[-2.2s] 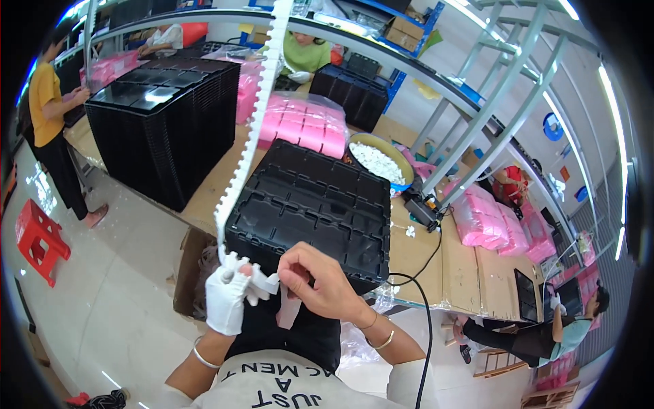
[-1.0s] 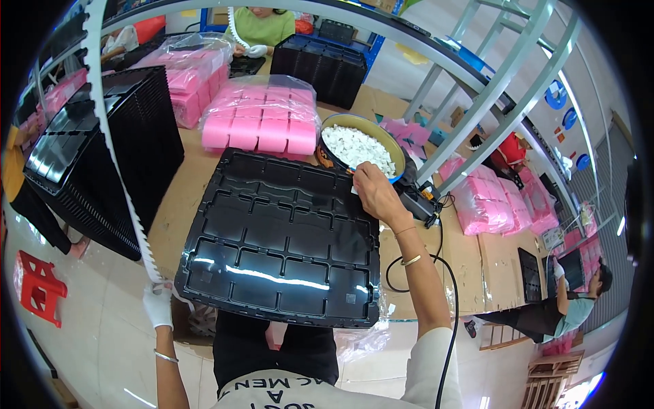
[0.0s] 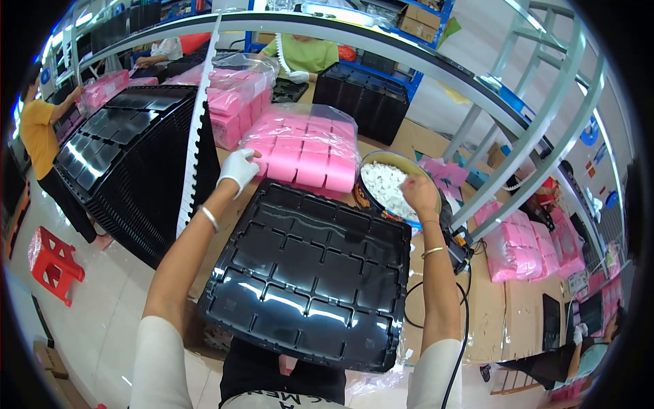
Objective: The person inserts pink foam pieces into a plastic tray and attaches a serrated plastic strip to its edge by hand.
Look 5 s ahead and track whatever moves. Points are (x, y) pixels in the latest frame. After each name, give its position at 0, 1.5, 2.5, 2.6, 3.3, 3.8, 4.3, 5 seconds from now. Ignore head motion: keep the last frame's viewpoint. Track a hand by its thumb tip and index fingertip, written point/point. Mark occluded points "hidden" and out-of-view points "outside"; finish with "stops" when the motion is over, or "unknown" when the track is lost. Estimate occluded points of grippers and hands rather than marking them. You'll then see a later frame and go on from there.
black plastic tray: (312, 268) (312, 268) (312, 268) (312, 268) (319, 267) (321, 275) (316, 281) (39, 116)
pink foam sheet: hidden (323, 243) (320, 277) (320, 277) (319, 268) (321, 280) (313, 289) hidden
left hand: (257, 167)/(259, 158) (254, 240)/(252, 233) (234, 273)/(228, 257) (246, 246)/(239, 228) (280, 188)/(268, 175) (245, 335)/(256, 295) (263, 346)/(266, 310) (38, 177)/(39, 174)
right hand: (407, 183)/(408, 179) (390, 289)/(387, 283) (376, 333)/(379, 311) (377, 312)/(385, 284) (396, 228)/(406, 215) (354, 364)/(368, 338) (371, 364)/(374, 353) (341, 168)/(357, 131)

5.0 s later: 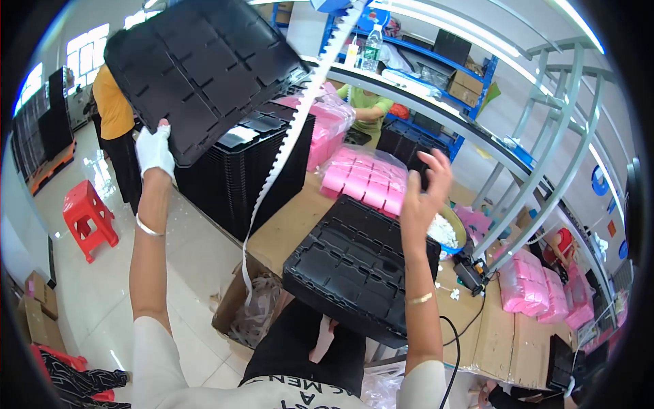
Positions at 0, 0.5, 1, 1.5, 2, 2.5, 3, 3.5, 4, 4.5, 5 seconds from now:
white serrated strip: (293, 133) (293, 133) (293, 133) (298, 191) (273, 214) (333, 197) (273, 202) (338, 203) (274, 205) (305, 218) (305, 209)
black plastic tray: (204, 72) (241, 121) stops
small white tape tabs: hidden hidden hidden hidden (298, 316) (350, 228) (356, 212) (357, 212) (308, 292) (296, 312) (314, 269)
left hand: (169, 116)/(164, 117) (206, 139)/(190, 122) (215, 159)/(210, 143) (259, 289)/(261, 279) (278, 294)/(281, 298) (275, 298)/(274, 303) (262, 307)/(257, 309) (269, 306)/(268, 306) (277, 293)/(278, 296) (288, 305)/(292, 306) (274, 305)/(271, 308)
right hand: (416, 175)/(426, 157) (300, 126)/(304, 113) (303, 167)/(295, 137) (273, 233)/(265, 240) (304, 309)/(304, 307) (356, 225)/(356, 223) (360, 208)/(362, 208) (359, 207)/(361, 207) (314, 288)/(317, 284) (303, 312)/(302, 305) (322, 266)/(324, 265)

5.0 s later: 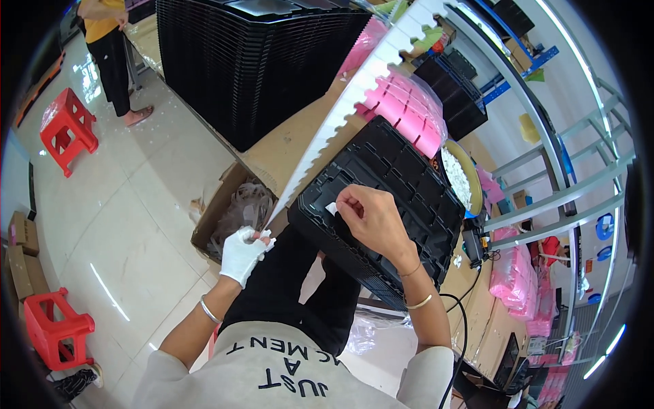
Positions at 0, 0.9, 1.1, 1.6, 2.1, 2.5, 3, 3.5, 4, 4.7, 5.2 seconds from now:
white serrated strip: (332, 123) (354, 148) (324, 137) (366, 170) (377, 160) (371, 138) (267, 138) (207, 87) (264, 118) (286, 132) (302, 140)
small white tape tabs: (332, 208) (329, 203) (330, 204) (325, 292) (360, 287) (386, 282) (430, 281) (420, 288) (421, 287) (418, 285) (418, 283)
left hand: (268, 237)/(264, 240) (274, 245)/(272, 245) (280, 246)/(276, 246) (312, 269)/(309, 268) (344, 289)/(345, 282) (330, 266)/(332, 266) (261, 258)/(259, 259) (238, 261)/(234, 261) (265, 265)/(265, 259) (282, 277)/(281, 267) (299, 282)/(296, 275)
right hand: (344, 205)/(346, 204) (340, 201)/(343, 201) (340, 200)/(343, 201) (335, 290)/(337, 290) (350, 293)/(351, 289) (398, 282)/(397, 275) (439, 281)/(440, 277) (428, 287)/(429, 286) stops

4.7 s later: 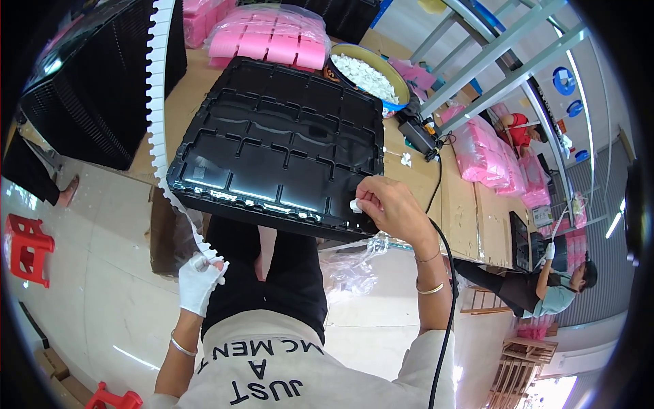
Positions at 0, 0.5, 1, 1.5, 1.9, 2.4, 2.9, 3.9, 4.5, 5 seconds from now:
white serrated strip: (156, 128) (167, 127) (162, 81) (152, 83) (166, 92) (171, 97) (171, 107) (155, 88) (155, 98) (162, 106)
small white tape tabs: (356, 206) (354, 204) (370, 129) (357, 209) (359, 221) (352, 206) (352, 206) (390, 102) hidden hidden
left hand: (220, 263)/(218, 254) (231, 260)/(229, 254) (229, 241)/(226, 240) (242, 237)/(239, 236) (244, 241)/(239, 242) (248, 245)/(247, 246) (248, 247)/(246, 246) (257, 219)/(255, 217) (260, 204)/(262, 203) (261, 205)/(259, 200)
right hand: (365, 201)/(365, 197) (363, 204)/(366, 202) (380, 128)/(384, 128) (364, 209)/(367, 208) (367, 212)/(369, 211) (359, 203)/(364, 201) (359, 202)/(364, 200) (395, 108)/(397, 101) (364, 208)/(364, 204) (358, 208)/(361, 204)

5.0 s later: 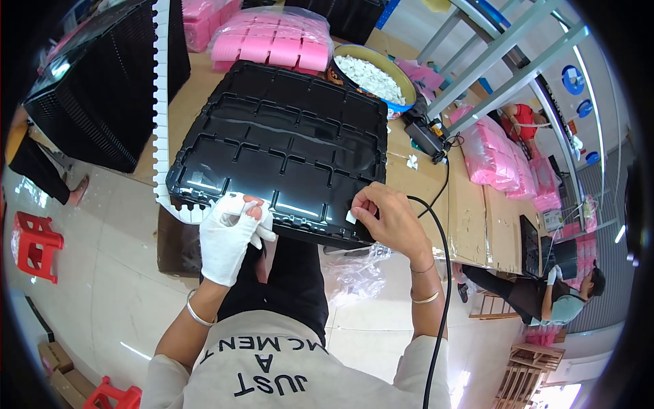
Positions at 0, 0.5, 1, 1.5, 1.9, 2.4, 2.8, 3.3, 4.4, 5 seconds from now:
white serrated strip: (160, 112) (164, 120) (146, 141) (170, 86) (112, 99) (81, 94) outside stops
small white tape tabs: (352, 217) (341, 253) (285, 256) (353, 130) (367, 112) (363, 111) (365, 110) (370, 117) hidden hidden
left hand: (258, 209)/(257, 204) (260, 218)/(259, 213) (283, 252)/(279, 248) (205, 233)/(206, 232) (163, 233)/(163, 234) (165, 232)/(163, 229) (145, 189)/(143, 177) (259, 67)/(264, 65) (343, 123)/(353, 122) (354, 123)/(359, 122)
right hand: (357, 212)/(361, 208) (349, 248)/(351, 243) (294, 254)/(297, 245) (366, 132)/(366, 131) (373, 112)/(375, 111) (370, 111)/(372, 109) (369, 109)/(371, 108) (373, 122)/(371, 119) (364, 112)/(366, 114) (370, 120)/(371, 120)

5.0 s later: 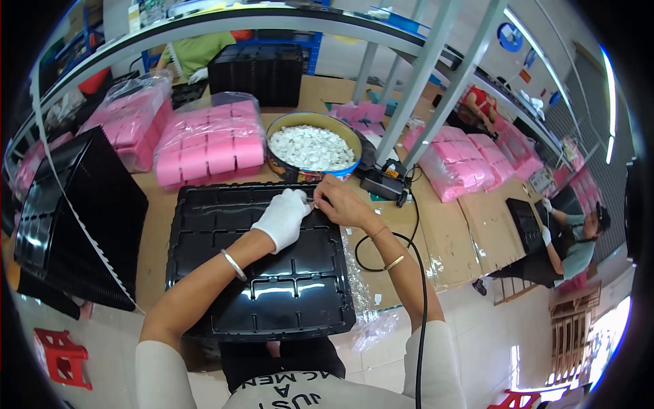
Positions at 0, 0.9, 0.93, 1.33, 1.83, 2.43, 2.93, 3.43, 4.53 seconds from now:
pink foam sheet: hidden (205, 144) (205, 144) (203, 144) (201, 142) (234, 235) (246, 259) stops
left hand: (305, 211)/(310, 207) (165, 187)/(155, 185) (164, 185)/(155, 184) (159, 177)/(158, 181) (152, 158)/(155, 164) (174, 263)/(171, 280) (173, 297)/(172, 313) (169, 295)/(170, 307) (182, 245)/(158, 218)
right hand: (319, 202)/(321, 201) (273, 159)/(271, 154) (265, 162)/(262, 155) (247, 157)/(244, 148) (246, 134)/(247, 131) (311, 267)/(311, 259) (321, 302)/(322, 294) (327, 306)/(329, 290) (317, 258)/(342, 216)

